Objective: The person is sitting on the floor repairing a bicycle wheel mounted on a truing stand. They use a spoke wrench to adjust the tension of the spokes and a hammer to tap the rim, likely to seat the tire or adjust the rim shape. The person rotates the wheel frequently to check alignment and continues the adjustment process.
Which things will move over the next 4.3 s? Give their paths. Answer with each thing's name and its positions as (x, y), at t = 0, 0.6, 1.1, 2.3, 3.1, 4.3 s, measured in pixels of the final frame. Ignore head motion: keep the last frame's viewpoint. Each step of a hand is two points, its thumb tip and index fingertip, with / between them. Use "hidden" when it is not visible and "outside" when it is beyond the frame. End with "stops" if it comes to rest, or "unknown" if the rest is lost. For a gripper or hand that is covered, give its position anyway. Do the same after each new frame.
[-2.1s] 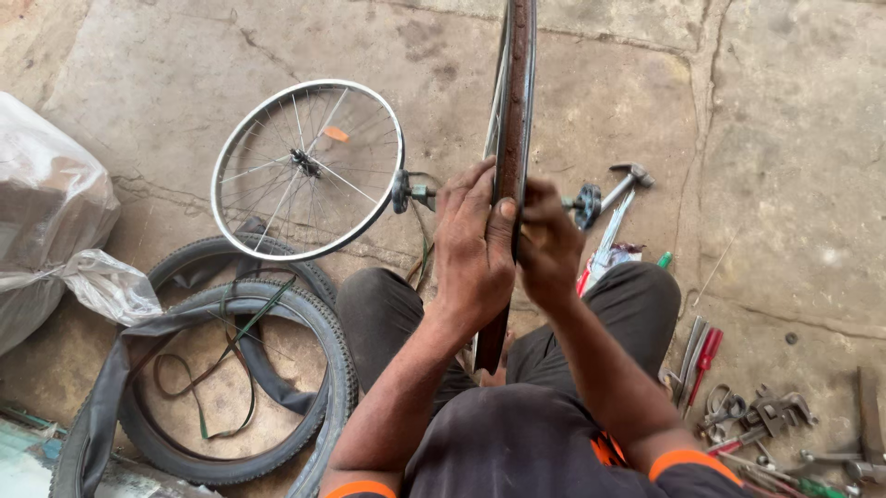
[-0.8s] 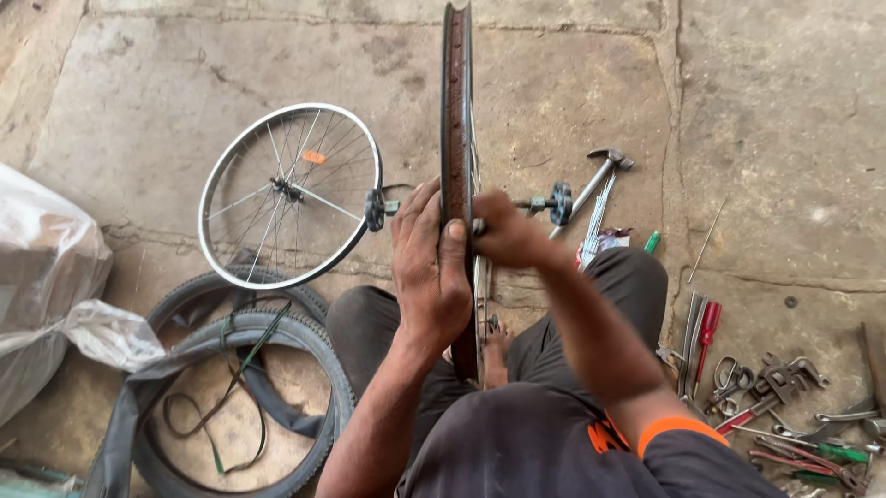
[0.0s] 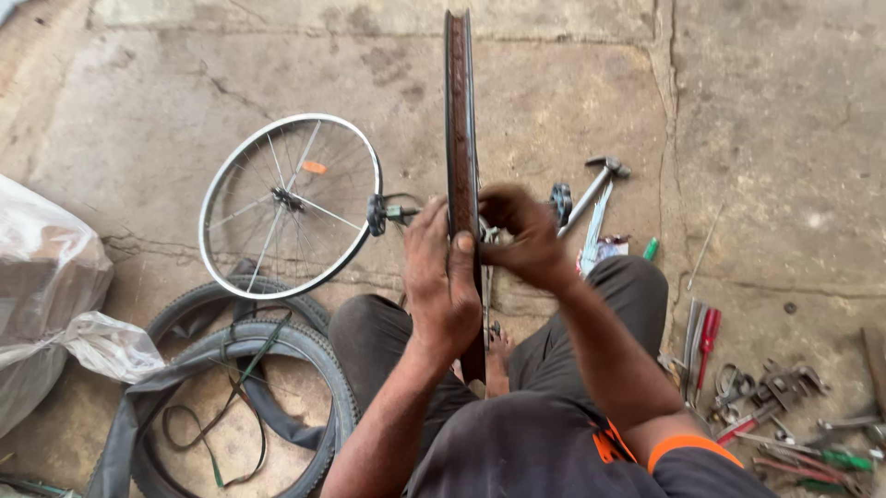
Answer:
right hand: (474, 238)/(478, 206) (478, 246)/(454, 222) (488, 259)/(475, 247) (482, 260)/(480, 244) (452, 233)/(478, 231) (473, 258)/(461, 230)

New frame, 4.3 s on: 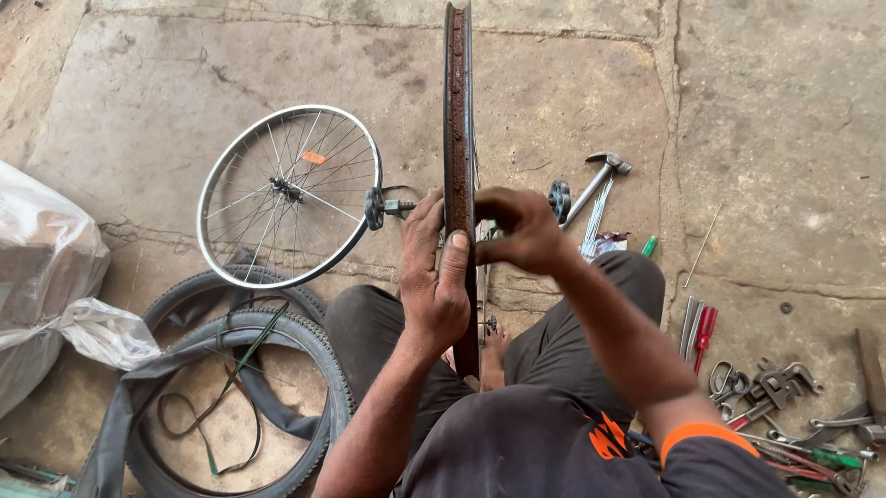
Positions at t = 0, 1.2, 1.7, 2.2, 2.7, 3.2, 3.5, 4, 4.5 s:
left hand: (458, 237)/(453, 198) (474, 246)/(468, 206) (471, 246)/(464, 203) (471, 246)/(462, 205) (472, 240)/(464, 199) (478, 242)/(470, 200) (479, 240)/(471, 196) (482, 242)/(474, 201) (477, 247)/(467, 205)
right hand: (472, 248)/(461, 220) (507, 249)/(471, 232) (477, 250)/(480, 239) (466, 243)/(471, 223) (463, 224)/(490, 230) (499, 236)/(502, 209) (492, 242)/(484, 226) (473, 225)/(500, 236) (485, 246)/(487, 219)

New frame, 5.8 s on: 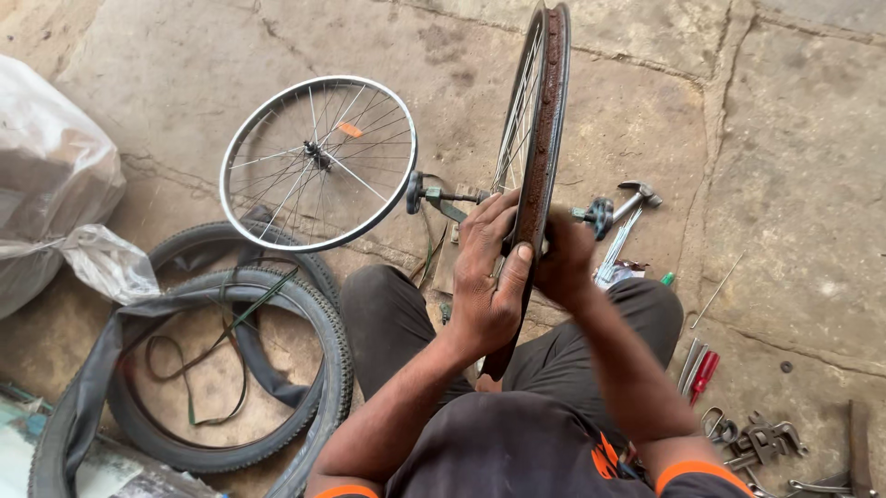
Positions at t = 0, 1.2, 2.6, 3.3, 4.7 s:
right hand: (512, 235)/(526, 214) (525, 250)/(536, 228) (510, 240)/(529, 213) (511, 241)/(535, 241) (508, 236)/(529, 243)

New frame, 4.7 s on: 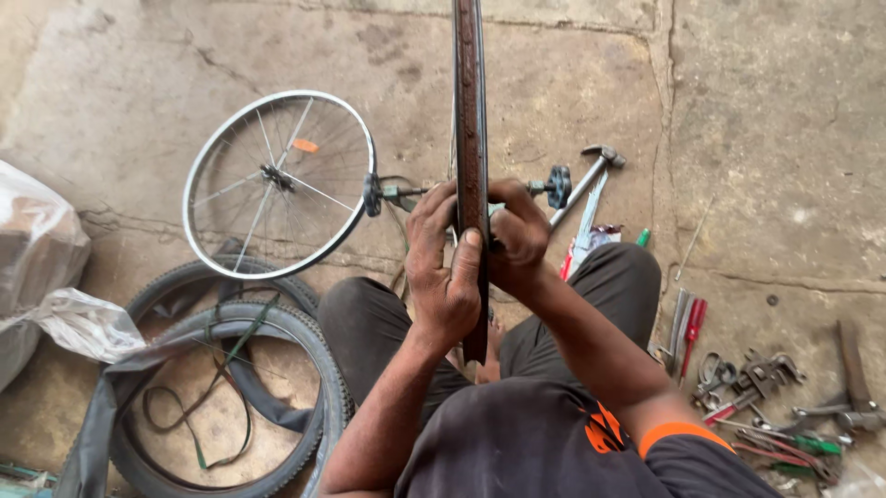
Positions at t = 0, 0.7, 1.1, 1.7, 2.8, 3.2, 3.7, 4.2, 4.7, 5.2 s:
rusty bicycle wheel: (471, 180) (469, 186) (467, 184) (467, 189) (475, 199) (477, 192) (471, 194) (487, 192) (484, 178) (472, 181)
left hand: (473, 237)/(462, 196) (468, 239)/(460, 202) (466, 237)/(456, 201) (469, 235)/(459, 197) (477, 224)/(465, 190) (476, 217)/(465, 184) (466, 219)/(457, 190) (460, 274)/(471, 262) (488, 320)/(492, 314) (478, 312)/(472, 308)
right hand: (460, 224)/(483, 227) (450, 247)/(446, 229) (446, 227)/(473, 225) (465, 231)/(470, 192) (497, 247)/(492, 235) (471, 204)/(479, 191) (486, 225)/(476, 200) (496, 303)/(503, 282) (496, 354)/(499, 326) (475, 352)/(477, 337)

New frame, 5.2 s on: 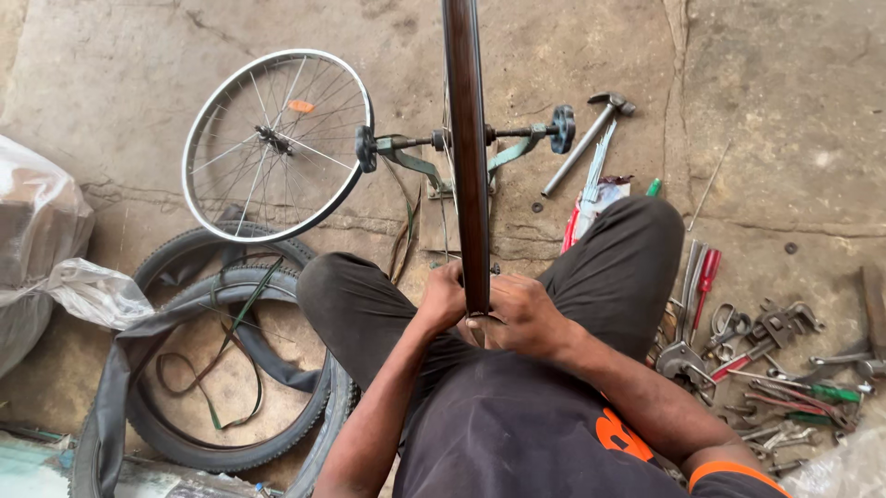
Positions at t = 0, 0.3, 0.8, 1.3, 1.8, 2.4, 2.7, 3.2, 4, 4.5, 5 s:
rusty bicycle wheel: (468, 141) (473, 141) (476, 143) (467, 137) (458, 147) (458, 136) (467, 135) (472, 140) (500, 124) (473, 138) (446, 221)
left hand: (480, 279)/(474, 275) (461, 266)/(478, 261) (479, 283)/(478, 267) (476, 294)/(484, 278) (470, 288)/(473, 286) (460, 284)/(470, 280) (467, 289)/(466, 289) (475, 295)/(486, 287) (489, 272)/(484, 260) (456, 264)/(465, 272) (464, 292)/(466, 288)
right hand: (474, 320)/(476, 305) (473, 275)/(473, 259) (481, 329)/(485, 318) (471, 298)/(474, 287) (469, 335)/(468, 324) (474, 308)/(471, 303) (478, 301)/(480, 289) (485, 328)/(483, 317) (504, 279)/(500, 270) (487, 269)/(479, 268) (481, 276)/(479, 263)

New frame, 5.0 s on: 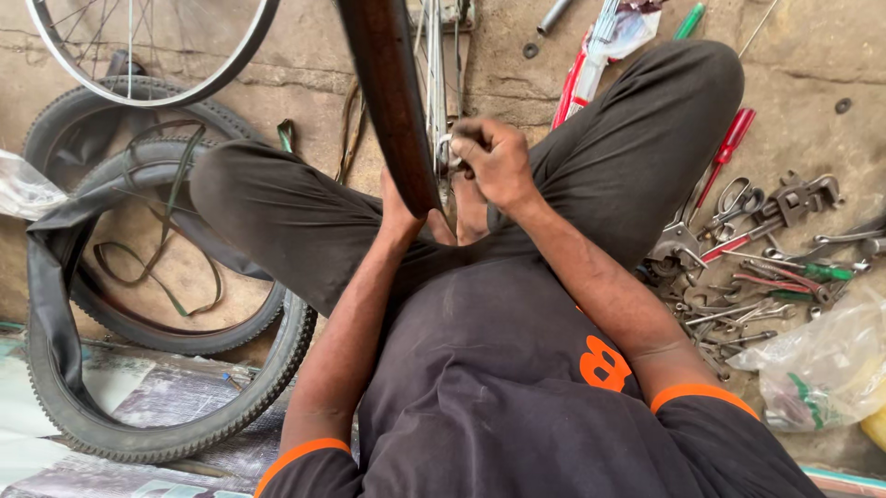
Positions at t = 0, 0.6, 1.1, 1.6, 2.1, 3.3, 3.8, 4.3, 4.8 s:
rusty bicycle wheel: (401, 62) (388, 65) (376, 61) (368, 38) (410, 2) outside outside outside outside
round metal spoke wrench: (447, 152) (439, 155) (439, 163) (439, 184) hidden hidden (490, 115) (505, 70) (504, 17)
left hand: (430, 166)/(432, 160) (426, 151)/(427, 140) (436, 147)/(426, 149) (454, 174)/(440, 164) (449, 182)/(443, 171) (424, 141)/(424, 134) outside (306, 26)/outside (370, 146)/(379, 150)
right hand: (450, 149)/(448, 130) (449, 153)/(441, 136) (455, 164)/(444, 145) (445, 199)/(433, 184) (455, 214)/(452, 194) (453, 163)/(448, 157) (477, 112)/(473, 101) (513, 70)/(512, 44) (507, 18)/outside

